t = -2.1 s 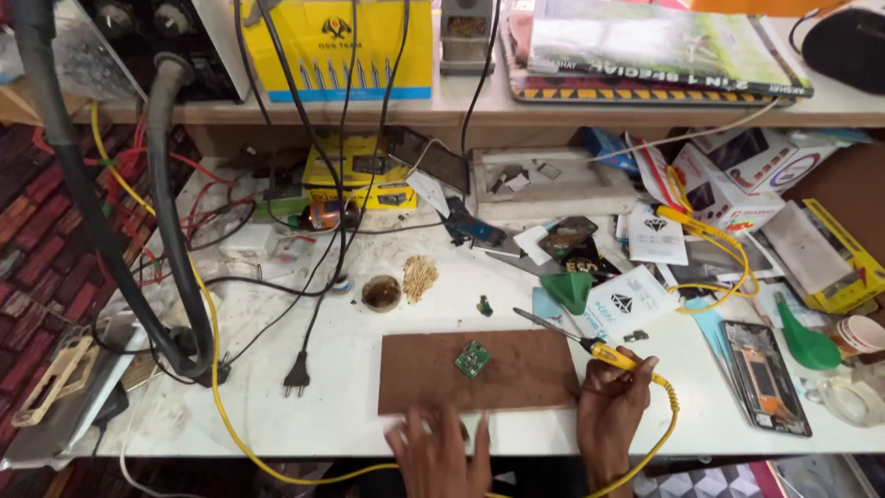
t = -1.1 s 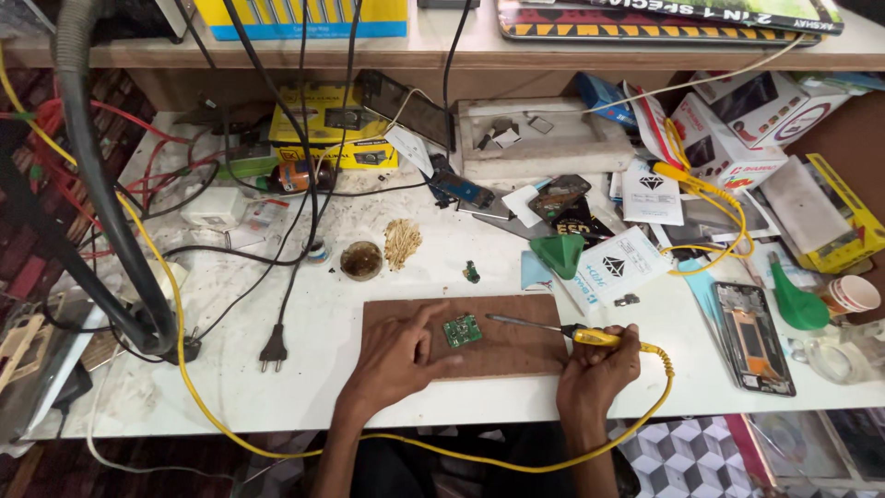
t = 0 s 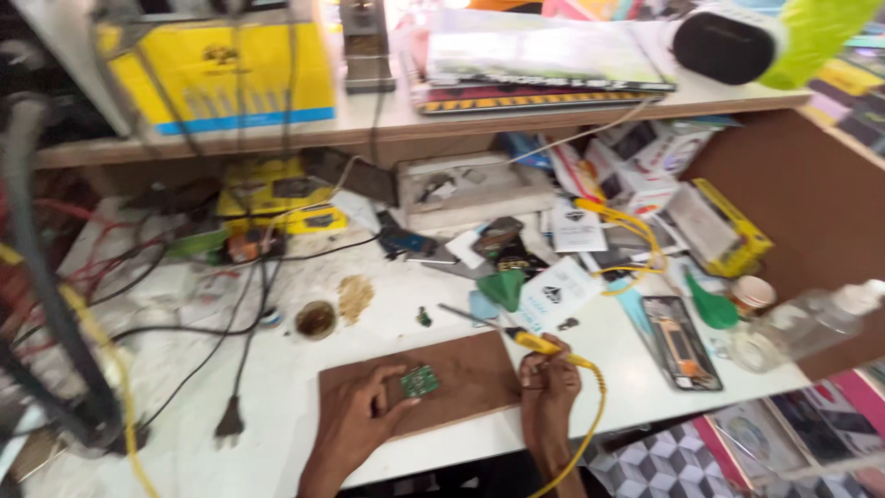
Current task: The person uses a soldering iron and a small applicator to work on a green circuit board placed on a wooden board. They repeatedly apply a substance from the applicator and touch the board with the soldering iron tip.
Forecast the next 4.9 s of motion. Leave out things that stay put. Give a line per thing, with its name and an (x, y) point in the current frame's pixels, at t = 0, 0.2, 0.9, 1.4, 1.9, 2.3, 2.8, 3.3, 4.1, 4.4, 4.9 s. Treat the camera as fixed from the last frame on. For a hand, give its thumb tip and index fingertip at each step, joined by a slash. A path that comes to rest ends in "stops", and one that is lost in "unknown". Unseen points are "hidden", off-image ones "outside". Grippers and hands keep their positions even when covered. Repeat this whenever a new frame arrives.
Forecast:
yellow soldering iron: (527, 339) (529, 345) (542, 355) (547, 367) (543, 367) (542, 374) (534, 370) stops
left hand: (415, 404)/(406, 366) (416, 403)/(408, 370) (415, 406)/(411, 374) (417, 403)/(412, 367) (414, 406)/(408, 374) (414, 399)/(409, 369) (420, 411)/(405, 356) (400, 467)/(419, 437) (422, 400)/(410, 375) stops
right hand: (565, 350)/(545, 335) (565, 352)/(545, 340) (579, 357)/(553, 353) (585, 360)/(565, 365) (579, 358)/(563, 364) (582, 360)/(564, 372) (575, 354)/(556, 365) (573, 348)/(555, 360) stops

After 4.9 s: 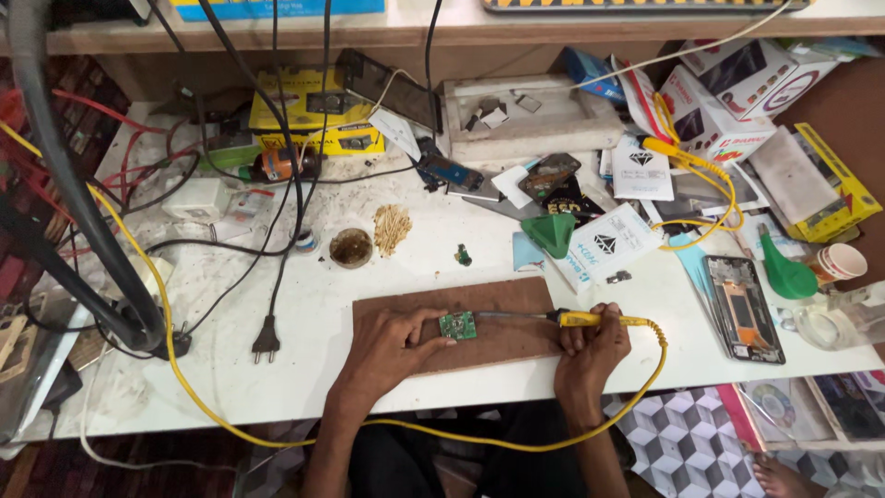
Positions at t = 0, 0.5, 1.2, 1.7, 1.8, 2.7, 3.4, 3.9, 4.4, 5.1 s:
yellow soldering iron: (570, 318) (566, 317) (571, 320) (574, 320) (574, 320) (558, 317) (550, 318) (551, 323) (553, 328) (530, 315)
right hand: (613, 306)/(594, 317) (609, 305)/(592, 316) (613, 308)/(595, 318) (617, 308)/(597, 318) (616, 307)/(597, 319) (603, 300)/(582, 314) (596, 301)/(575, 315) (596, 306)/(579, 317) (600, 310)/(577, 323) (565, 290)/(548, 307)

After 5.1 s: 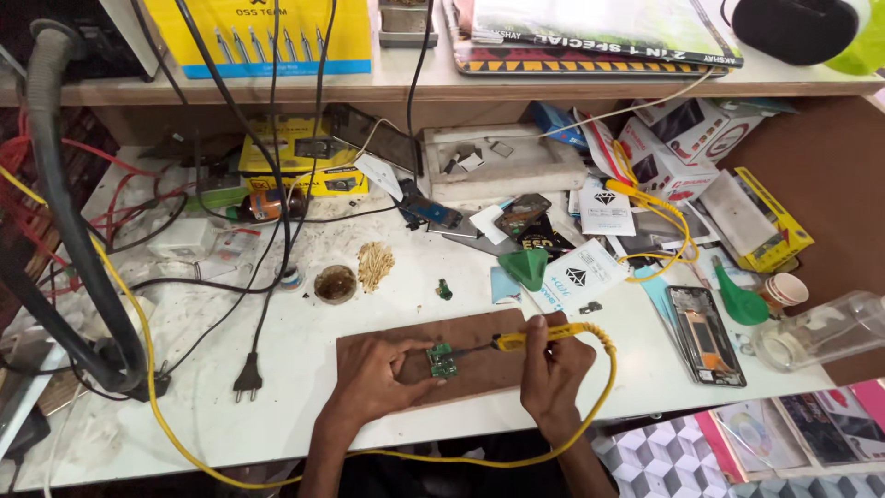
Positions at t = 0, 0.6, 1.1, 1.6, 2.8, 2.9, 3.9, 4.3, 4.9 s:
yellow soldering iron: (510, 340) (495, 347) (496, 338) (496, 338) (503, 338) (503, 340) (508, 339) (507, 361) (556, 326)
right hand: (541, 315)/(527, 331) (511, 337)/(506, 329) (504, 330)/(508, 326) (499, 328)/(499, 327) (490, 348)/(488, 336) (492, 349)/(492, 341) (501, 335)/(508, 332) (513, 354)/(513, 356) (587, 328)/(568, 327)

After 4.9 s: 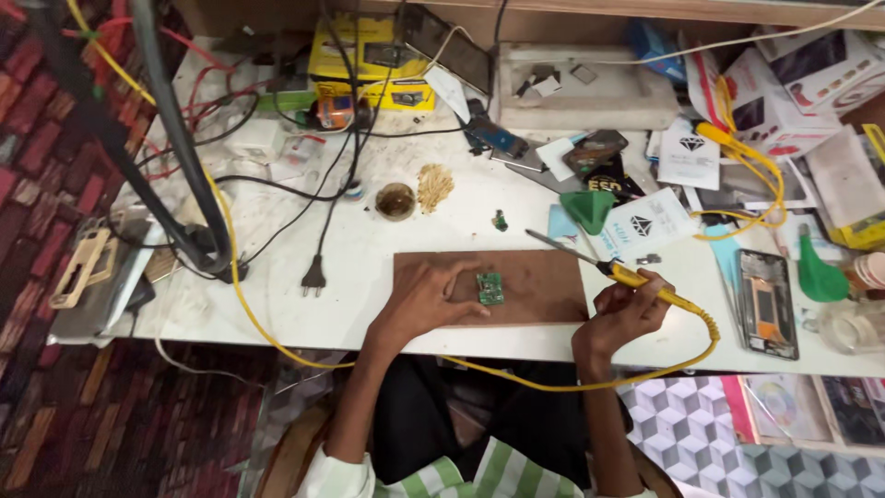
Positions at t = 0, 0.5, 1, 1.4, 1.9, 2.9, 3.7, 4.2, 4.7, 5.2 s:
yellow soldering iron: (624, 275) (624, 267) (616, 260) (610, 270) (600, 263) (596, 264) (597, 260) (604, 267) (613, 276) (593, 264)
left hand: (487, 317)/(481, 262) (358, 302)/(315, 274) (354, 309)/(338, 277) (391, 353)/(368, 324) (356, 389)/(365, 364) (363, 383)/(346, 368) (394, 410)/(365, 375) (387, 395)/(373, 359) (380, 422)/(360, 384) (394, 450)/(388, 450)
right hand: (658, 284)/(637, 278) (656, 275)/(633, 269) (651, 266)/(627, 262) (644, 277)/(632, 269) (627, 273)/(618, 263) (627, 270)/(615, 262) (630, 268)/(615, 261) (635, 276)/(620, 271) (641, 284)/(627, 277) (614, 275)/(609, 266)

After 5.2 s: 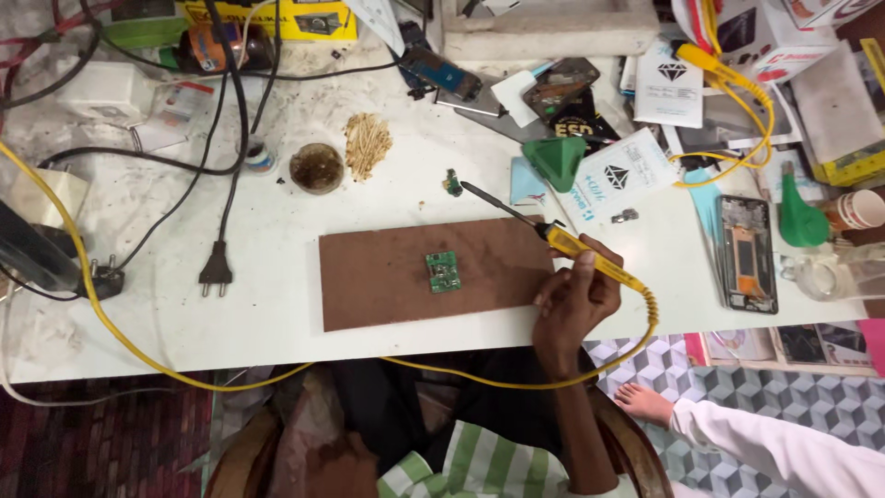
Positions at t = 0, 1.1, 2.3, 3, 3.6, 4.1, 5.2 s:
yellow soldering iron: (561, 241) (531, 238) (536, 242) (540, 242) (512, 220) (546, 233) (590, 224)
green and white applicator tube: hidden hidden hidden (625, 227) (625, 227) (609, 238) (359, 240)
left hand: (354, 448)/(348, 448) outside/(715, 483) (690, 464)/(684, 420) (710, 480)/(680, 414) (674, 324)/(664, 286) (619, 242)/(607, 215) (364, 241)/(355, 218)
right hand: (589, 255)/(580, 241) (542, 253)/(541, 234) (554, 254)/(545, 237) (579, 259)/(570, 248) (775, 379)/(768, 364) (548, 254)/(552, 230) (616, 249)/(608, 225)

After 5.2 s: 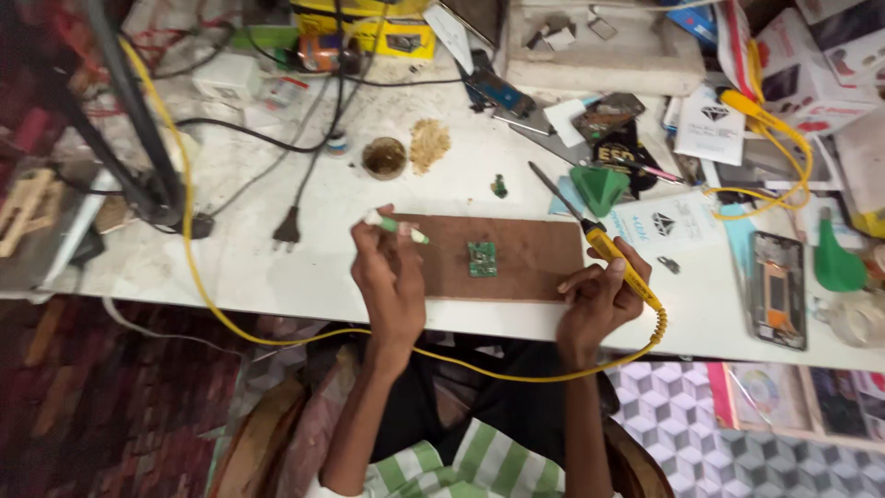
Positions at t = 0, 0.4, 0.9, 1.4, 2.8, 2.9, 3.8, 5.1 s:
yellow soldering iron: (600, 241) (593, 276) (585, 279) (587, 272) (586, 280) (580, 285) (577, 281) (581, 264)
green and white applicator tube: (396, 227) (411, 225) (419, 216) (422, 225) (408, 233) (408, 238) (405, 234) (415, 211)
left hand: (398, 231)/(393, 212) (416, 225)/(407, 209) (424, 222)/(420, 209) (426, 231)/(423, 215) (412, 240)/(408, 224) (412, 240)/(408, 224) (409, 241)/(401, 231) (411, 210)/(418, 203)
right hand: (623, 263)/(617, 243) (634, 278)/(609, 274) (626, 276)/(600, 276) (626, 269)/(599, 271) (626, 275)/(601, 277) (625, 277)/(598, 279) (623, 278)/(595, 281) (623, 248)/(602, 254)

